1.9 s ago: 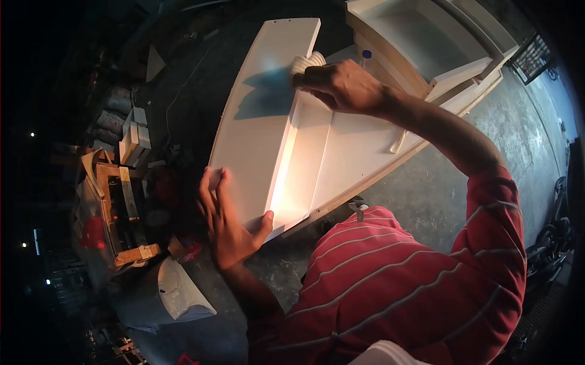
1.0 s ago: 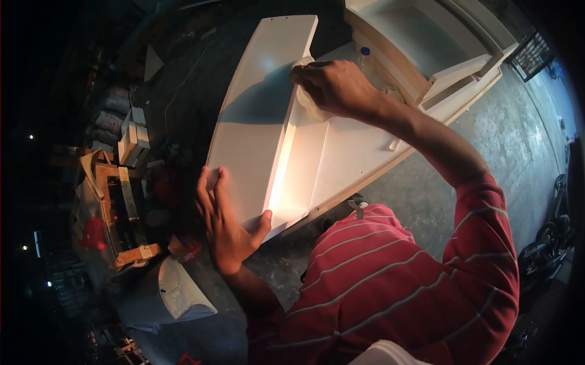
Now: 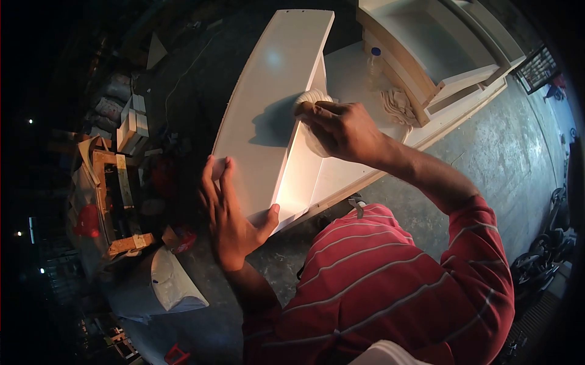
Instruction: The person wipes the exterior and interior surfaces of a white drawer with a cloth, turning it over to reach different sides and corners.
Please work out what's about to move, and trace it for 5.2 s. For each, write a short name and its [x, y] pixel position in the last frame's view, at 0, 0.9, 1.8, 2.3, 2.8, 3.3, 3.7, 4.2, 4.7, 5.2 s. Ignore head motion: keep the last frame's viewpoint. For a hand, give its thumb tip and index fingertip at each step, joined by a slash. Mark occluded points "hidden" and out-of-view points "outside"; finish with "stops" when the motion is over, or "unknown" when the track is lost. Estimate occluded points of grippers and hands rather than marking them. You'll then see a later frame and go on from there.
white wooden drawer: [277, 123] [267, 130] [267, 137] [262, 143] [263, 140] [270, 129] [273, 125] [270, 128] [264, 130] [257, 130]
cream wiping cloth: [314, 114] [326, 94] [309, 129] [312, 113] [312, 107] [320, 80] [316, 80] [299, 131] [317, 97] [324, 115]
right hand: [308, 120]/[299, 109] [320, 75]/[316, 64] [308, 119]/[298, 113] [303, 109]/[298, 100] [307, 93]/[298, 90] [317, 72]/[307, 59] [311, 72]/[304, 64] [303, 132]/[290, 125] [316, 85]/[301, 71] [325, 102]/[320, 100]

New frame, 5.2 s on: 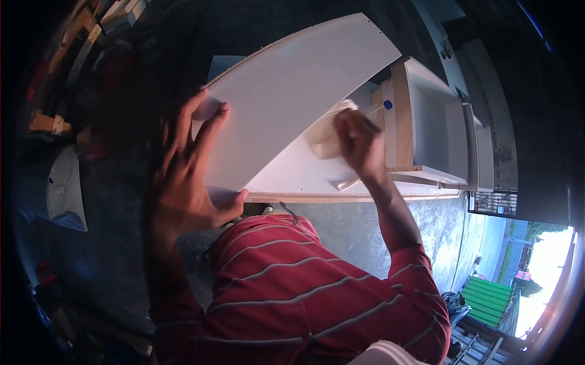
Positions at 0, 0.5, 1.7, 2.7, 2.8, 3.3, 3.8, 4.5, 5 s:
white wooden drawer: [282, 100] [284, 98] [284, 104] [276, 111] [279, 110] [288, 108] [300, 107] stops
cream wiping cloth: [330, 129] [356, 92] [350, 119] [354, 113] [351, 121] [348, 119] [373, 87] [363, 102] [366, 101]
right hand: [340, 119]/[338, 114] [351, 98]/[351, 83] [340, 103]/[350, 98] [351, 92]/[357, 90] [338, 106]/[343, 99] [351, 94]/[354, 93] [380, 66]/[380, 63] [369, 78]/[370, 77] [372, 77]/[374, 77]

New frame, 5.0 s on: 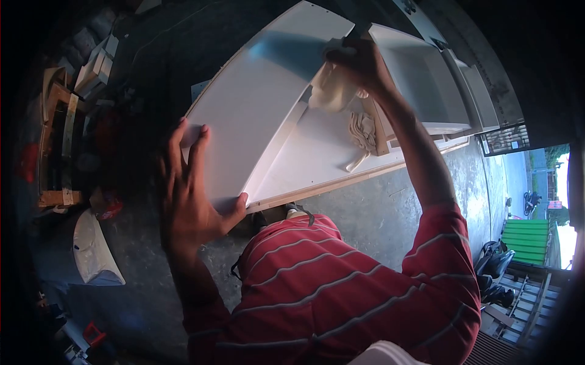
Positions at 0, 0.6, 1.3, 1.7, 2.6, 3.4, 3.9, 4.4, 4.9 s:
white wooden drawer: [264, 107] [263, 108] [263, 109] [262, 109] [260, 109] [259, 111] [258, 113] stops
cream wiping cloth: [333, 80] [335, 84] [334, 85] [335, 85] [328, 91] [322, 103] [314, 114] [296, 124] [303, 121]
right hand: [328, 56]/[332, 55] [328, 60]/[331, 59] [323, 65]/[327, 58] [325, 63]/[327, 57] [314, 76]/[318, 65] [311, 79]/[316, 76] [300, 85]/[308, 79] [284, 120]/[293, 108] [290, 109]/[299, 102]

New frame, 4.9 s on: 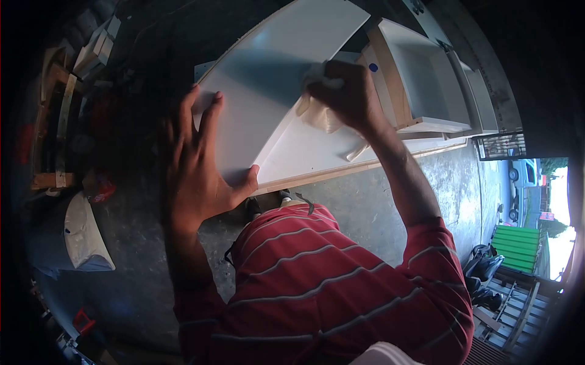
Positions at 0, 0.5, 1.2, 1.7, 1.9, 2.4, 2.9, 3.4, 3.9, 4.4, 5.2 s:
white wooden drawer: [274, 88] [268, 89] [264, 86] [264, 87] [263, 89] [266, 85] [287, 79] stops
cream wiping cloth: [318, 99] [326, 107] [315, 113] [317, 103] [325, 104] [396, 46] [322, 28] [299, 46] [338, 40] [275, 95] [271, 101]
right hand: [306, 85]/[315, 80] [308, 84]/[317, 74] [309, 94]/[316, 85] [309, 92]/[315, 82] [312, 76]/[320, 72] [430, 32]/[417, 30] [325, 55]/[321, 35] [313, 77]/[303, 60] [355, 45]/[362, 23] [300, 113]/[290, 91] [295, 117]/[284, 94]

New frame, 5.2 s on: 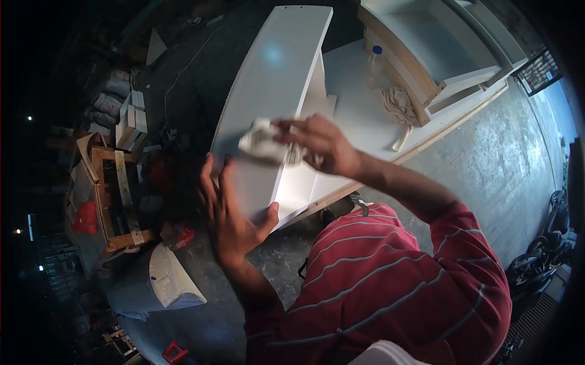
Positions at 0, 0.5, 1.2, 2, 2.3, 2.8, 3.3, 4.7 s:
cream wiping cloth: [271, 143] [348, 63] [283, 98] [304, 72] [298, 92] [308, 92] [319, 80] [333, 42]
right hand: [300, 146]/[278, 134] [347, 56]/[350, 39] [288, 127]/[283, 111] [304, 91]/[299, 77] [304, 118]/[293, 105] [304, 100]/[304, 91] [316, 75]/[314, 75] [346, 14]/[328, 16]

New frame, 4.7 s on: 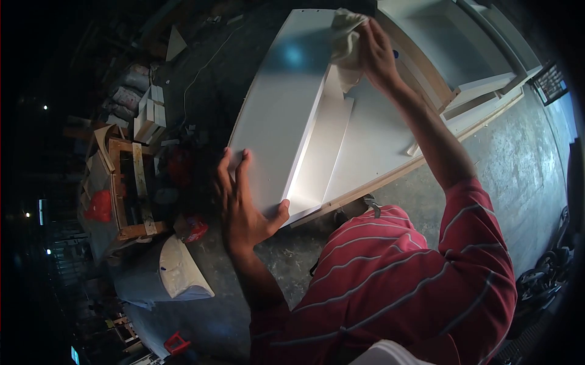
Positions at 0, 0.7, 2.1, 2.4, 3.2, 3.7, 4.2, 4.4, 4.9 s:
cream wiping cloth: [348, 46] [316, 94] [342, 50] [314, 107] [338, 60] [335, 64] [334, 68] [328, 87] [332, 64]
right hand: [360, 19]/[343, 20] [325, 88]/[318, 79] [344, 62]/[338, 52] [326, 122]/[313, 113] [339, 61]/[330, 47] [336, 65]/[326, 55] [336, 67]/[324, 60] [332, 83]/[318, 75] [336, 74]/[321, 62]

